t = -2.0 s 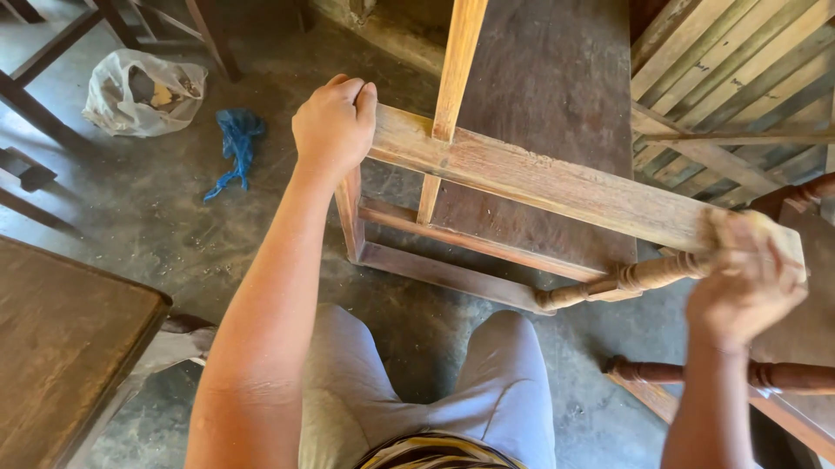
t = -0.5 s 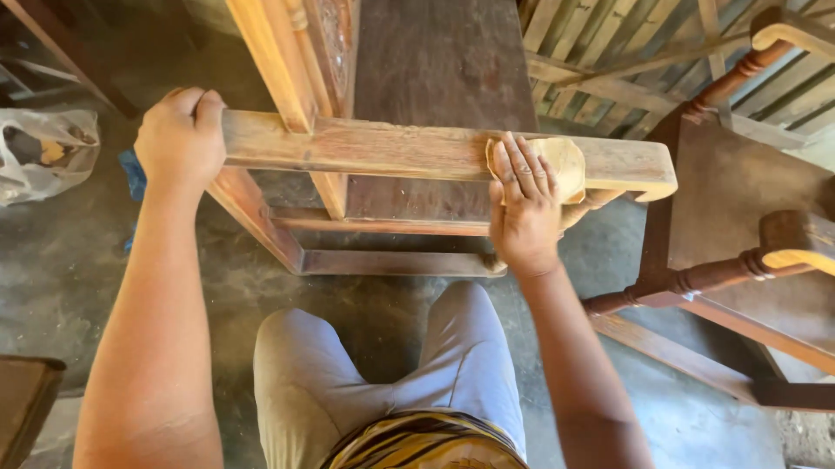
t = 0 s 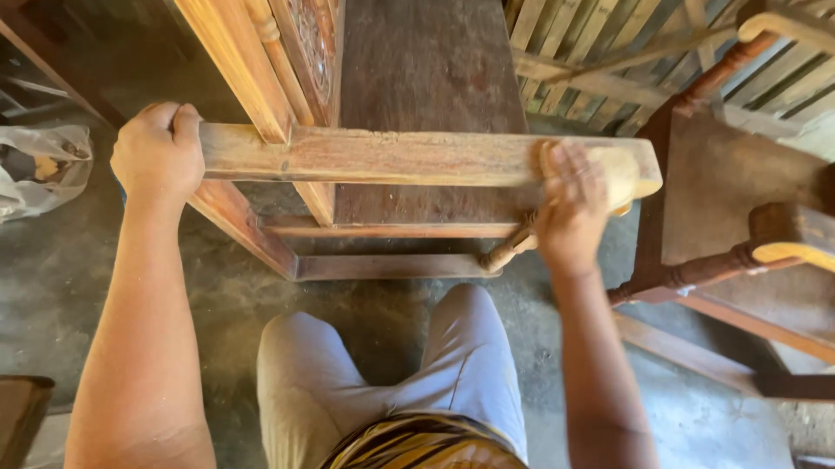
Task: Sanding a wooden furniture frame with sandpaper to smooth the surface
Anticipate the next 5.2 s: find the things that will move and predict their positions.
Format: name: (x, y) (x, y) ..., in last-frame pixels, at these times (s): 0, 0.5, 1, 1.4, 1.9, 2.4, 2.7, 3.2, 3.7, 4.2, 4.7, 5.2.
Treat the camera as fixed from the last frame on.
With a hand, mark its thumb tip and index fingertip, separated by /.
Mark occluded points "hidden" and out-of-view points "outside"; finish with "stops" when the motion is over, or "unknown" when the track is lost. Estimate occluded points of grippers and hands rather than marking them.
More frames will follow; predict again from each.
yellow sandpaper piece: (594, 175) (419, 150) (565, 177) (488, 175) (373, 165) (333, 167) (261, 255) (143, 37) outside outside outside (220, 15)
left hand: (183, 117)/(188, 133) (181, 117)/(193, 136) (190, 120)/(190, 138) (188, 112)/(207, 115) (171, 92)/(236, 110) (164, 89)/(233, 107) (146, 216)/(164, 163) (177, 65)/outside outside outside outside outside
right hand: (557, 183)/(557, 153) (367, 170)/(357, 135) (541, 174)/(532, 163) (467, 208)/(453, 174) (348, 190)/(321, 178) (286, 200)/(264, 172) (279, 232)/(252, 225) (445, 98)/(436, 78) (368, 114)/(361, 128) (360, 147)/(353, 145) (360, 148)/(354, 136) (359, 148)/(358, 136)

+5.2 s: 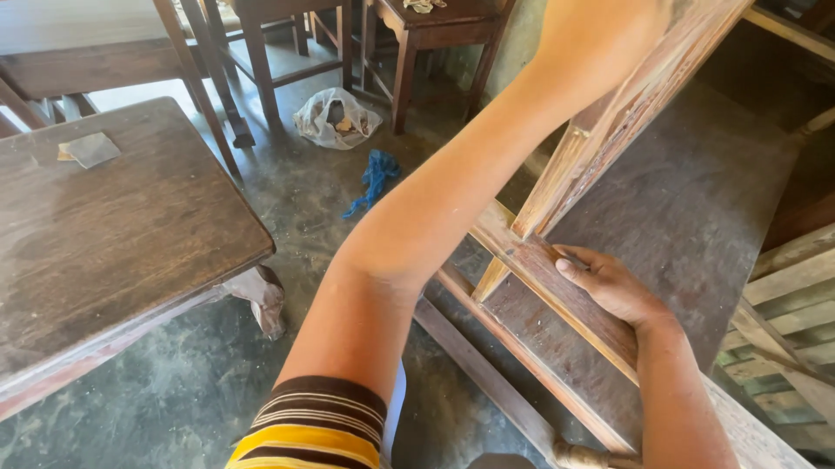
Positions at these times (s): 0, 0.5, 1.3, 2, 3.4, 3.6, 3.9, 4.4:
yellow sandpaper piece: (543, 153) (505, 204) (466, 217) (474, 228) (449, 206) (441, 182) (401, 146) (584, 292)
wooden bench with carved backrest: (626, 228) (626, 228) (626, 228) (626, 228) (626, 228) (590, 232) (570, 212) (579, 190)
left hand: (661, 6)/(656, 15) (502, 223)/(513, 202) (488, 242)/(507, 232) (496, 251)/(513, 246) (446, 201)/(458, 190) (439, 168)/(444, 157) (402, 122)/(405, 110) (629, 325)/(662, 320)
right hand: (557, 266)/(557, 254) (562, 269)/(556, 257) (572, 268)/(572, 256) (588, 250)/(576, 262) unknown

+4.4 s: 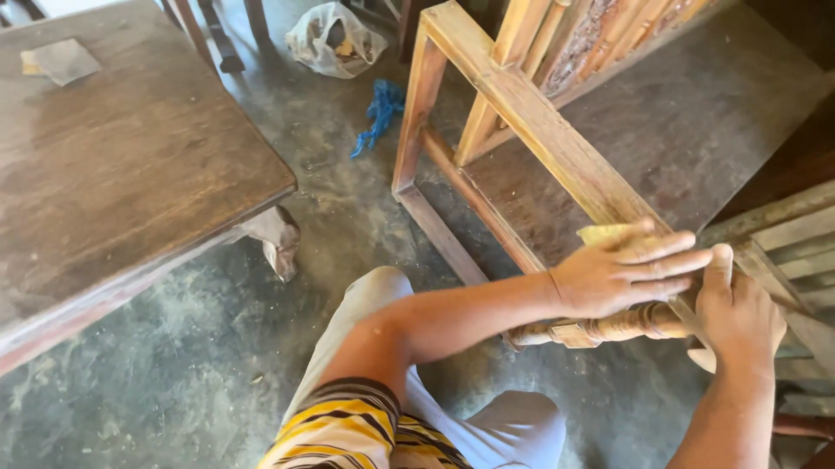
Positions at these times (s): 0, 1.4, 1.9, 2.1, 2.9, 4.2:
yellow sandpaper piece: (613, 237) (485, 104) (437, 84) (485, 76) (439, 51) (442, 59)
left hand: (656, 269)/(693, 263) (510, 113)/(519, 107) (448, 92)/(438, 73) (506, 91)/(506, 71) (459, 57)/(457, 39) (460, 74)/(453, 43)
right hand: (715, 253)/(719, 292) (710, 264)/(710, 281) (719, 259)/(722, 273) (720, 264)/(719, 282) (719, 266)/(713, 276) (729, 267)/(720, 269)

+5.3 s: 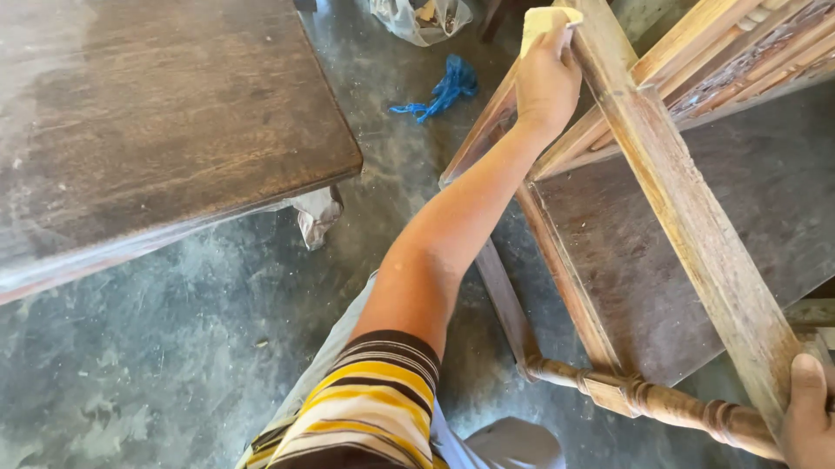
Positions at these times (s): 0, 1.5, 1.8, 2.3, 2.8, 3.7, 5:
yellow sandpaper piece: (548, 29) (567, 43) (601, 208) (574, 102) (586, 111) (593, 109) (649, 232)
left hand: (568, 61)/(579, 38) (591, 86)/(593, 39) (596, 204)/(601, 216) (577, 100)/(578, 94) (579, 63)/(581, 62) (571, 52)/(577, 58) (641, 207)/(651, 189)
right hand: (807, 367)/(787, 381) (819, 365)/(798, 370) (813, 367)/(797, 366) (815, 366)/(800, 364) (811, 377)/(792, 378) (813, 377)/(788, 372) unknown

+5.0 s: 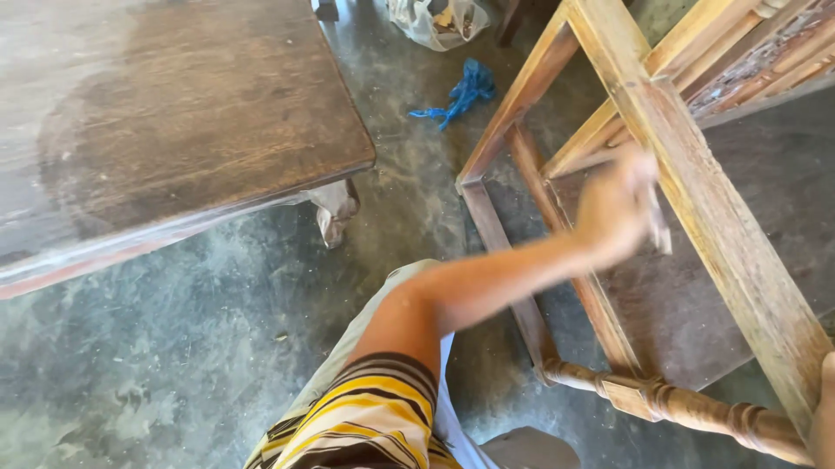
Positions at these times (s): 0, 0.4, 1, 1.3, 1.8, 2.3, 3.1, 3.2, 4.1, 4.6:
yellow sandpaper piece: (655, 215) (618, 201) (669, 182) (632, 95) (667, 222) (632, 162) (612, 88) (600, 68) (667, 214) (695, 312)
left hand: (646, 190)/(655, 172) (614, 152)/(619, 159) (646, 117)/(653, 101) (589, 44)/(594, 61) (649, 168)/(657, 176) (607, 103)/(610, 109) (587, 37)/(587, 35) (573, 15)/(582, 20) (647, 148)/(660, 133) (676, 270)/(708, 267)

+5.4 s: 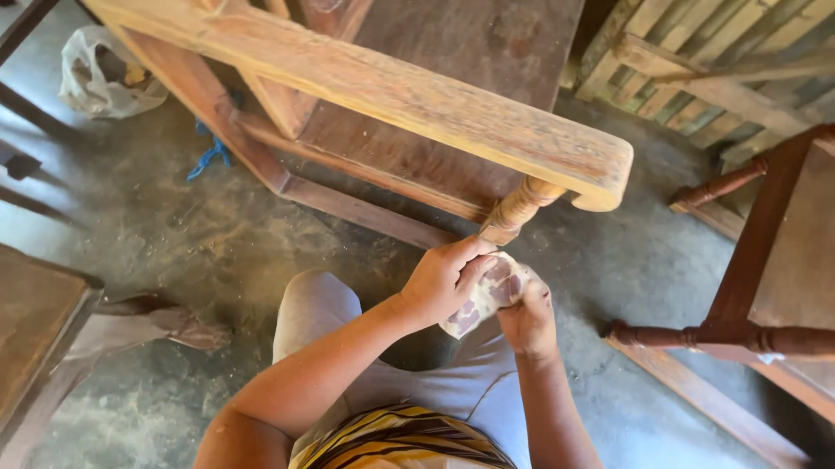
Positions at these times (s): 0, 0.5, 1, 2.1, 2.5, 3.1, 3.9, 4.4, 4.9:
yellow sandpaper piece: (485, 293) (582, 261) (573, 216) (585, 162) (413, 77) (460, 109) (539, 141) (532, 150) (521, 148)
left hand: (491, 260)/(493, 257) (496, 133)/(504, 84) (582, 189)/(596, 156) (370, 200)/(352, 211) (282, 234)/(282, 232) (282, 244)/(294, 221) (278, 245)/(290, 225) (267, 242)/(281, 229) (268, 242)/(285, 227)
right hand: (527, 278)/(506, 268) (624, 268)/(617, 286) (574, 226)/(553, 211) (534, 185)/(542, 123) (356, 115)/outside (464, 142)/(470, 122) (515, 166)/(528, 137) (530, 155)/(529, 114) (519, 161)/(518, 120)

